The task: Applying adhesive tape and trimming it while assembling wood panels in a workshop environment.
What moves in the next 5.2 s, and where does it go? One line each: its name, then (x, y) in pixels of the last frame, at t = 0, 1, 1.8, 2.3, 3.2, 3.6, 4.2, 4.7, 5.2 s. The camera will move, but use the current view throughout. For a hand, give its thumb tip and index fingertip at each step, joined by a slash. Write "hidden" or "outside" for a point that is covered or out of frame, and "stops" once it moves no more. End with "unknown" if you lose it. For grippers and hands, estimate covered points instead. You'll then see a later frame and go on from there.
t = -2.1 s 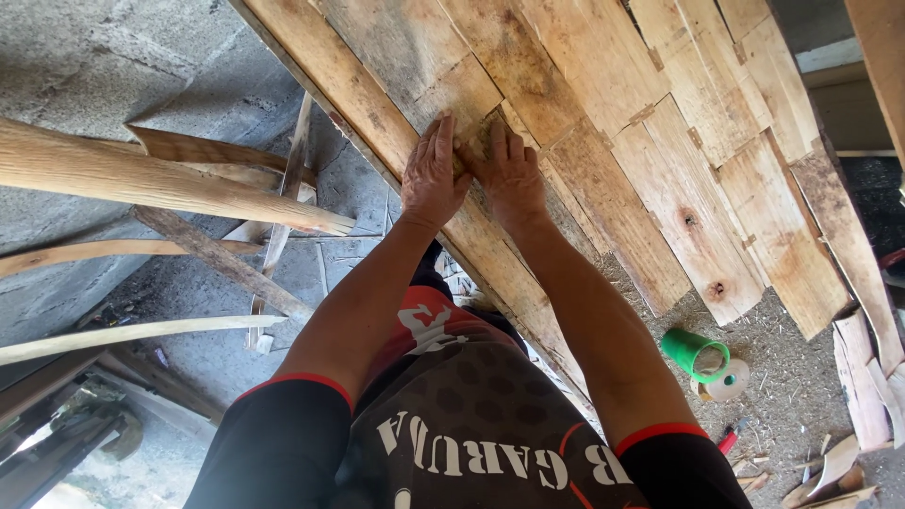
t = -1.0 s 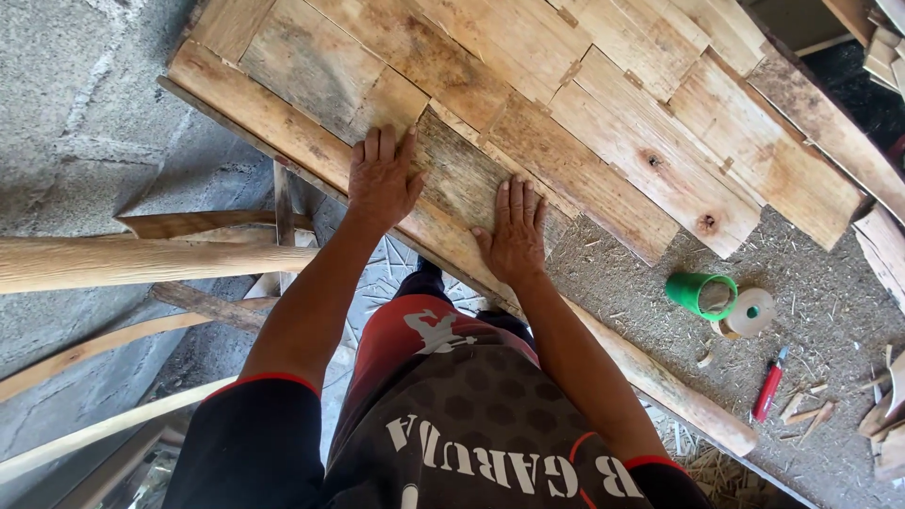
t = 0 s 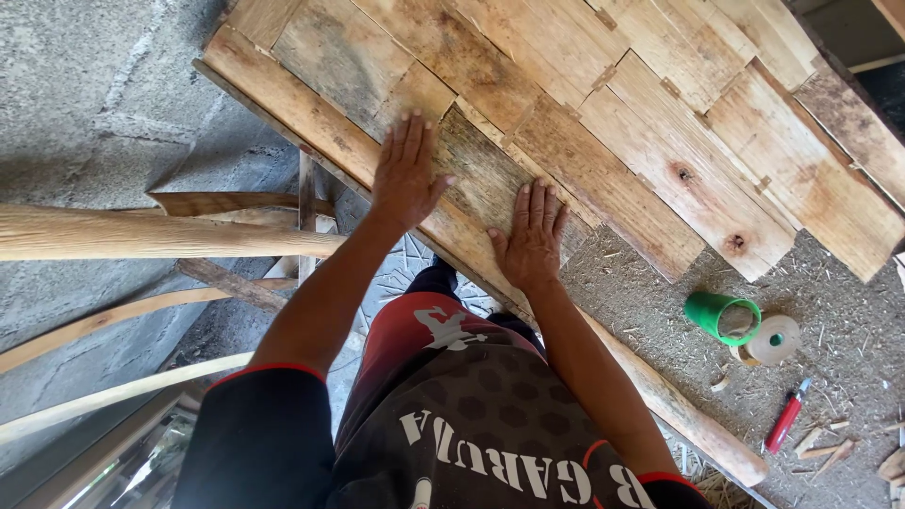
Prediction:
left hand: (456, 174)/(427, 119) (466, 163)/(437, 113) (449, 188)/(411, 140) (381, 288)/(354, 260) (416, 301)/(410, 307) (517, 317)/(510, 300) (541, 304)/(538, 256) (507, 333)/(493, 291) (423, 349)/(405, 366)
right hand: (491, 225)/(528, 186) (488, 224)/(526, 184) (488, 223)/(526, 183) (496, 225)/(531, 184) (617, 351)/(635, 336) (674, 396)/(693, 384) (685, 407)/(697, 394) (700, 374)/(771, 377) (687, 320)/(777, 311)

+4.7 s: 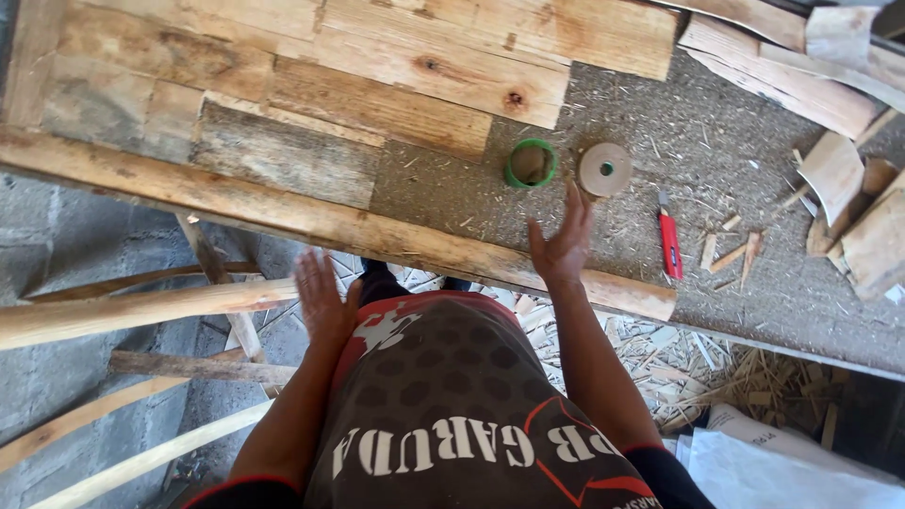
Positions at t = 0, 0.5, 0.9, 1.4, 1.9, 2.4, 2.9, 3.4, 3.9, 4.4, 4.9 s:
green plastic cup: (530, 164) (523, 161) (624, 109) (692, 81) (694, 97) stops
roll of brown paper tape: (605, 170) (605, 170) (605, 170) (605, 170) (605, 170) (601, 167) (719, 156) (712, 163) stops
small strip of brown tape: (587, 228) (587, 228) (587, 228) (587, 228) (587, 228) (587, 228) (587, 228) (587, 228) (580, 224) (576, 229) (496, 246)
left hand: (360, 280)/(322, 251) (325, 334)/(332, 357) (332, 337)/(336, 365) (323, 357)/(340, 373) (323, 342)/(332, 366) (321, 336)/(326, 359) (339, 362)/(331, 356) (333, 342)/(343, 356) (339, 320)/(346, 338) (350, 304)/(349, 307) (446, 269)/(443, 263)
right hand: (531, 220)/(572, 184) (501, 182)/(548, 124) (588, 125)/(657, 76) (650, 97)/(722, 56) (615, 157)/(654, 111) (581, 196)/(621, 133) (682, 167)/(748, 139) (678, 186)/(674, 179) (575, 231)/(588, 225) (578, 231)/(582, 229) (507, 239)/(507, 231)

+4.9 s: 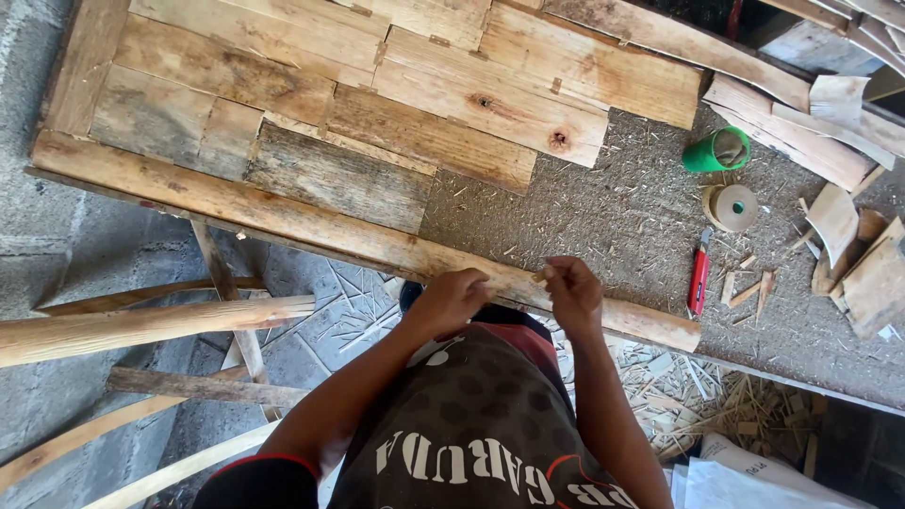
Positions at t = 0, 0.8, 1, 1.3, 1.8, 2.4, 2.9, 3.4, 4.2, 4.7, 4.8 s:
small strip of brown tape: (542, 274) (644, 260) (662, 254) (683, 226) (680, 160) (676, 157) (689, 147) (688, 154) (674, 178) (665, 195) (644, 218)
left hand: (492, 293)/(486, 287) (637, 258)/(633, 255) (659, 251)/(655, 246) (675, 223)/(678, 219) (667, 159)/(666, 142) (664, 155)/(623, 149) (672, 139)/(646, 129) (683, 149)/(668, 128) (677, 145)/(665, 118) (651, 194)/(642, 171) (635, 219)/(627, 197)
right hand: (548, 269)/(548, 261) (636, 259)/(639, 257) (655, 256)/(656, 254) (675, 232)/(677, 232) (683, 166)/(697, 161) (681, 157)/(701, 151) (697, 162)/(717, 150) (693, 161)/(709, 151) (671, 183)/(690, 143) (678, 191)/(679, 179) (651, 221)/(645, 214)

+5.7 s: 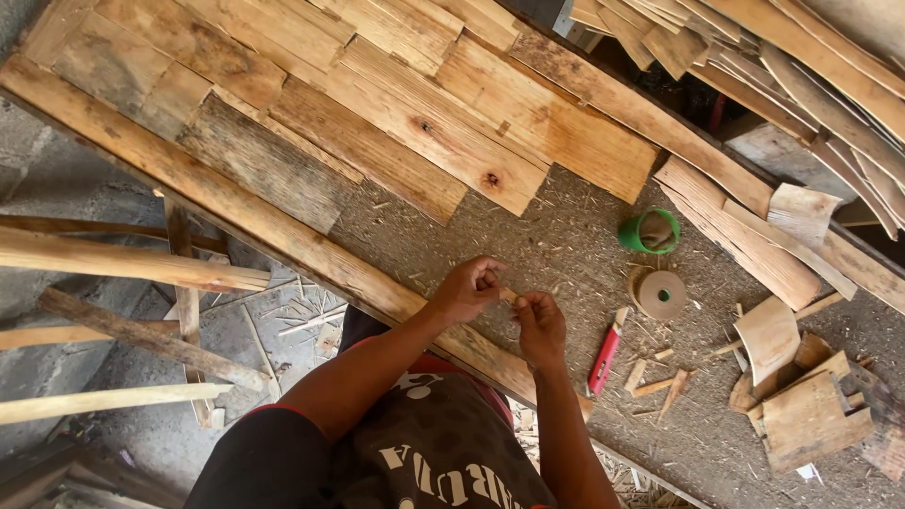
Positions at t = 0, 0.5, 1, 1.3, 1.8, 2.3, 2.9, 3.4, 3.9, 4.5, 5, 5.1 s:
small strip of brown tape: (509, 296) (471, 282) (447, 269) (449, 259) (434, 180) outside outside outside outside outside stops
left hand: (503, 292)/(505, 270) (360, 102)/(348, 82) (363, 33)/(337, 1) (361, 29)/outside (354, 15)/outside (359, 20)/outside (355, 20)/outside stops
right hand: (519, 299)/(519, 300) (476, 286)/(476, 287) (455, 270)/(456, 273) (454, 259)/(455, 262) (438, 173)/(438, 175) outside outside outside outside outside outside outside

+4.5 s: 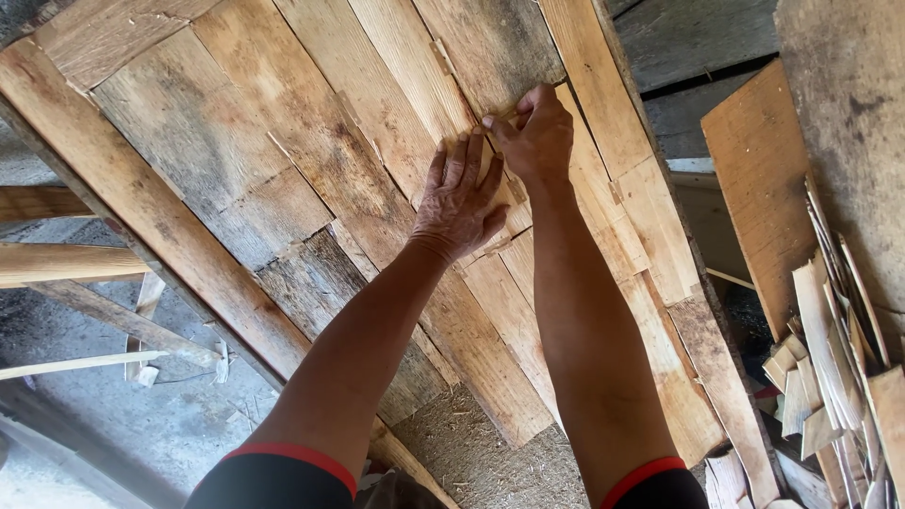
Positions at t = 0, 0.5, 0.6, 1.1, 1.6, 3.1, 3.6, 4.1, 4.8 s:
right hand: (487, 118)/(520, 111) (482, 121)/(519, 109) (492, 119)/(521, 108) (481, 118)/(520, 111) (492, 108)/(522, 109) (470, 121)/(526, 96) (471, 120)/(525, 93) (533, 219)/(544, 202) (532, 364)/(579, 359)

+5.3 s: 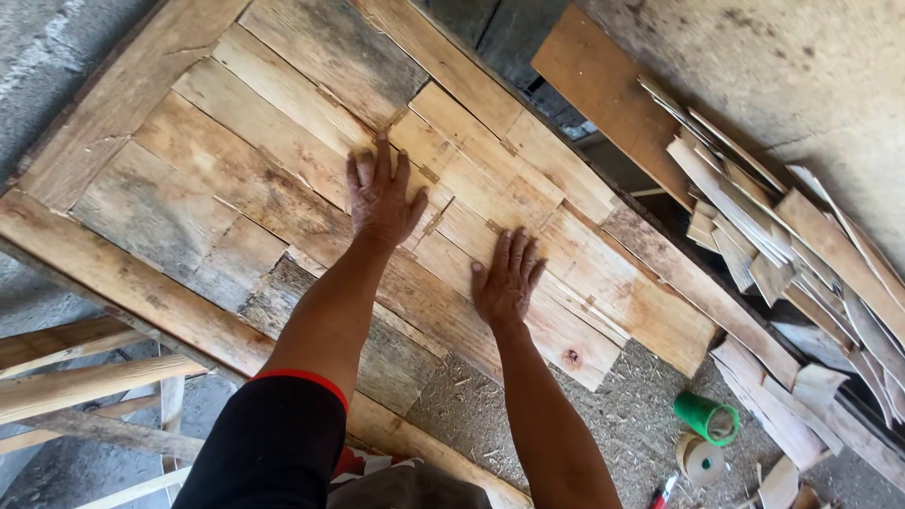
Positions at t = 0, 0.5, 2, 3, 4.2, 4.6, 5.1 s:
left hand: (425, 188)/(400, 148) (422, 187)/(393, 145) (420, 189)/(395, 136) (420, 189)/(396, 140) (415, 191)/(396, 147) (419, 185)/(395, 146) (424, 237)/(399, 194)

